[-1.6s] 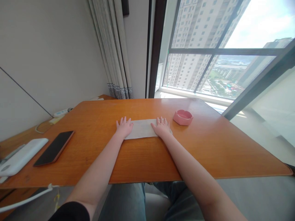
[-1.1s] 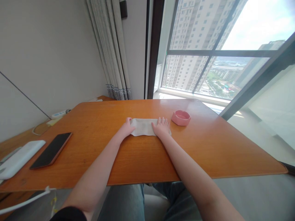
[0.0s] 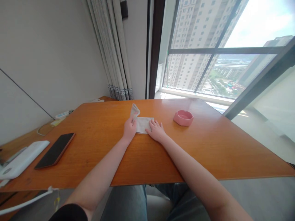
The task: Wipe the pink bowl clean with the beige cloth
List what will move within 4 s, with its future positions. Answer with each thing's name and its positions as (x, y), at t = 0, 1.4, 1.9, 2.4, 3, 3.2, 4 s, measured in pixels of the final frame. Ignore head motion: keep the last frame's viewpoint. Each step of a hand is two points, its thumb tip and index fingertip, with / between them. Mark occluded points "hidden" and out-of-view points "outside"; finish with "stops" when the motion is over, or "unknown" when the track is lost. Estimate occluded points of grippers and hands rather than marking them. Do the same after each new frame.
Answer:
beige cloth: (143, 124) (154, 129) (181, 140) (202, 143) stops
left hand: (135, 121)/(137, 114) (143, 124)/(143, 122) (141, 127)/(139, 121) (142, 126)/(142, 122) (144, 130)/(148, 129) (144, 130)/(148, 129) (147, 130)/(147, 130)
right hand: (147, 129)/(150, 122) (143, 130)/(143, 125) (167, 142)/(166, 132) (174, 130)/(172, 123) (143, 129)/(139, 125) (143, 129)/(139, 124) (176, 120)/(181, 118)

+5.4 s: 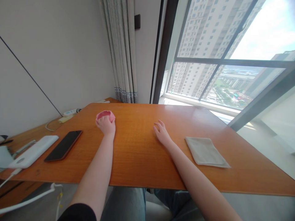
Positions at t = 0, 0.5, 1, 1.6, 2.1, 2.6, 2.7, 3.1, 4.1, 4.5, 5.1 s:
beige cloth: (206, 152) (206, 152) (165, 146) (125, 140) (94, 141) stops
pink bowl: (105, 118) (101, 122) (102, 121) (102, 121) (102, 121) (102, 121) (102, 121) (102, 121) (135, 121) (149, 121) (153, 124)
left hand: (113, 119)/(110, 118) (108, 123)/(105, 121) (158, 139)/(160, 137) (133, 141)/(130, 138) (99, 139)/(102, 137) (156, 130)/(160, 128) (155, 132)/(160, 130) (154, 132)/(159, 131) unknown
right hand: (154, 127)/(153, 124) (161, 123)/(160, 123) unknown

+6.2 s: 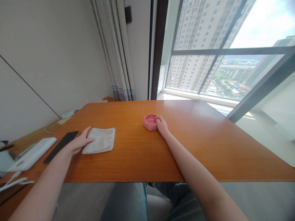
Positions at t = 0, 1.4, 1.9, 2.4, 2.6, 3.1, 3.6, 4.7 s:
beige cloth: (100, 140) (150, 121) (146, 119) (149, 121) (151, 121) (151, 120) (149, 122) (151, 120)
pink bowl: (151, 122) (149, 122) (147, 116) (149, 118) (150, 117) (148, 116) (147, 115) (150, 116)
left hand: (96, 137)/(93, 127) (142, 115)/(143, 113) (142, 113)/(148, 112) (144, 114)/(146, 113) (146, 117)/(145, 113) (147, 118)/(141, 112) (145, 118)/(140, 110) (149, 120)/(142, 111)
right hand: (157, 119)/(155, 120) (148, 130)/(148, 125) (145, 124)/(145, 123) (150, 127)/(151, 126) (148, 125)/(149, 125) (150, 124)/(149, 124) stops

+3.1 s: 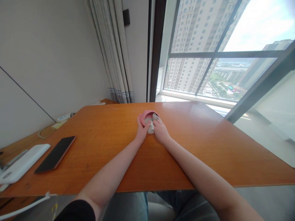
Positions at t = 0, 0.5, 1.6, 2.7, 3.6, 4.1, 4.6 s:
beige cloth: (151, 123) (149, 125) (152, 124) (150, 125) (148, 127) (150, 117) (147, 119)
right hand: (150, 127)/(149, 127) (150, 128)/(149, 129) (151, 128)/(150, 128) (151, 128)/(150, 128) (150, 129)/(148, 130) (157, 126)/(151, 116) (149, 130)/(150, 116)

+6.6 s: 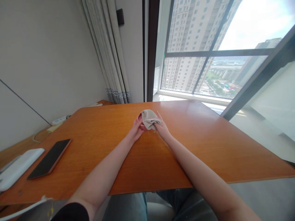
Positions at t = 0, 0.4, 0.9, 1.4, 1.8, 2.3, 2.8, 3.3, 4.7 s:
beige cloth: (150, 119) (152, 122) (153, 120) (153, 118) (147, 121) (152, 120) (153, 118) (165, 111) (157, 114)
pink bowl: (146, 122) (149, 129) (150, 129) (148, 124) (145, 122) (150, 128) (151, 127) (146, 123) (152, 127)
left hand: (143, 119)/(144, 114) (148, 122)/(150, 120) (146, 121)/(152, 121) (143, 118)/(149, 117) (142, 119)/(142, 114) (146, 119)/(150, 119) (149, 122)/(150, 118) (142, 120)/(145, 118) (146, 121)/(152, 121)
right hand: (153, 122)/(149, 120) (155, 122)/(152, 117) (156, 120)/(152, 115) (154, 121)/(151, 117) (148, 126)/(146, 121) (154, 121)/(151, 117) (155, 121)/(151, 116) (165, 113)/(161, 113) (157, 119)/(154, 117)

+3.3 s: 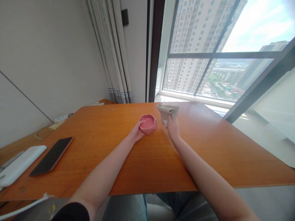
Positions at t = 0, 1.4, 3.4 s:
beige cloth: (168, 112) (159, 115) (160, 117)
pink bowl: (148, 124) (153, 128) (148, 124)
left hand: (144, 121)/(147, 119) (148, 121)/(154, 121) (141, 118)/(145, 117)
right hand: (167, 114)/(163, 114) (159, 120)/(156, 118) (158, 119)/(155, 117)

